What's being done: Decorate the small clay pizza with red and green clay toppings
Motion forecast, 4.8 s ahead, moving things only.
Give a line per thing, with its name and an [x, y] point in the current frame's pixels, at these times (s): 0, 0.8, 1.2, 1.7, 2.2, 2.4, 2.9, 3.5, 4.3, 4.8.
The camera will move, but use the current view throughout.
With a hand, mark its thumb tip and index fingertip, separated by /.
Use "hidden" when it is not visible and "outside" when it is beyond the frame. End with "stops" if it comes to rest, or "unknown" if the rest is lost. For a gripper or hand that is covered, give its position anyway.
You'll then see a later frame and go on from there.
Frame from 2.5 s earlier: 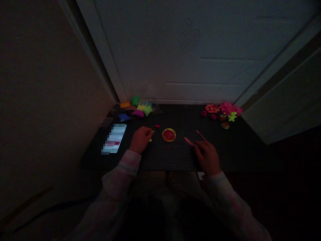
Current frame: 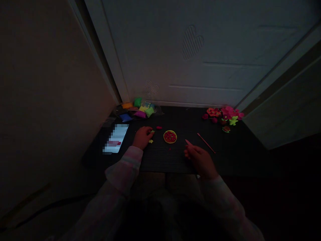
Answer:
right hand: [188, 146]/[184, 148] [166, 168]/[163, 168] [178, 152]/[180, 155] [184, 149]/[183, 148] [182, 154]/[183, 154] [181, 153]/[182, 154] [182, 154]/[181, 153] [185, 160]/[183, 153] [186, 162]/[184, 155] [187, 164]/[184, 156]

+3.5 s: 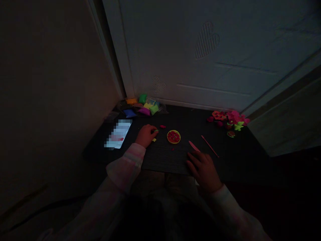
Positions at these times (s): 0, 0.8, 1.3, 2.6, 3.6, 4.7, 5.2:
left hand: [158, 131]/[156, 130] [158, 132]/[156, 131] [158, 132]/[156, 131] [158, 132]/[157, 131] [158, 132]/[158, 131] [186, 161]/[191, 158] [188, 168]/[193, 168]
right hand: [187, 162]/[186, 154] [189, 164]/[186, 157] [190, 166]/[187, 158] [191, 167]/[188, 159] [195, 165]/[191, 159] [207, 169]/[194, 169] [200, 172]/[193, 171]

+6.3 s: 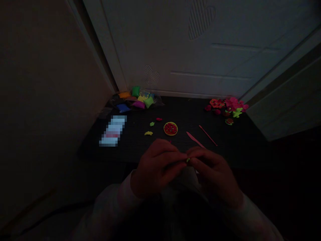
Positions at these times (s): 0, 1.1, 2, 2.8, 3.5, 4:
tiny green clay topping: [188, 160] [186, 147] [186, 151] [184, 152] [181, 146] [182, 150]
left hand: [182, 161]/[185, 156] [178, 144]/[179, 143] [185, 156]/[180, 153] [183, 155]/[179, 149] [179, 151]/[177, 146] [177, 153]/[177, 140]
right hand: [189, 160]/[188, 161] [189, 149]/[187, 149] [188, 158]/[186, 156] [186, 158]/[183, 155] [188, 157]/[184, 150] [185, 156]/[184, 155]

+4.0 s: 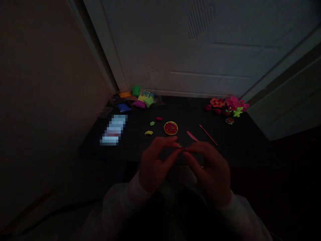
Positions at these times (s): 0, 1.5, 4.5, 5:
thin pink sculpting stick: [209, 135] [209, 135] [184, 115] [184, 117]
tiny green clay topping: [183, 149] [171, 124] hidden hidden
left hand: [178, 151]/[177, 138] [169, 140]/[172, 133] unknown
right hand: [185, 155]/[185, 153] [173, 125]/[172, 125] [179, 116]/[178, 119] unknown

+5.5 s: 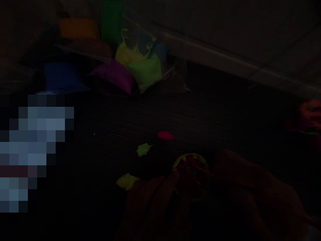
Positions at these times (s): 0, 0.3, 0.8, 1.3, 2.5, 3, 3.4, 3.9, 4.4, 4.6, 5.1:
thin pink sculpting stick: [263, 194] [261, 198] [274, 187] [276, 185] [259, 162] [255, 161] [258, 173] [256, 181] [308, 177] [248, 158] [249, 164]
left hand: [179, 204]/[187, 187] [180, 208]/[187, 190] [192, 179]/[192, 165] [195, 173]/[197, 163] [203, 171]/[201, 172] [199, 169]/[197, 169] [183, 186]/[193, 160] [189, 192]/[194, 162] [155, 194]/[159, 162] [126, 198]/[126, 163] [137, 182]/[135, 156]

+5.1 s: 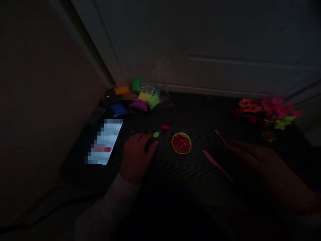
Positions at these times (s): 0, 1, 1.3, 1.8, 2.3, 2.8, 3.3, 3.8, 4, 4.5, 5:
red clay lump: [166, 127] [187, 195] [187, 208] [190, 218] [186, 213] [169, 188] [150, 126] [152, 127] [153, 127] [152, 131] [152, 131]
left hand: [156, 142]/[153, 136] [192, 206]/[194, 206] [192, 217]/[192, 217] [195, 226]/[193, 224] [189, 219]/[189, 217] [172, 190]/[171, 186] [154, 124]/[152, 122] [154, 126]/[152, 123] [154, 125]/[152, 122] [148, 122]/[149, 119] [184, 181]/[188, 175]
right hand: [234, 162]/[223, 148] [197, 217]/[186, 202] [196, 225]/[183, 213] [201, 215]/[194, 216] [192, 219]/[182, 213] [217, 196]/[210, 191] [207, 176]/[198, 164] [203, 178]/[195, 170] [206, 175]/[196, 168] [202, 178]/[192, 171] [203, 184]/[193, 180]

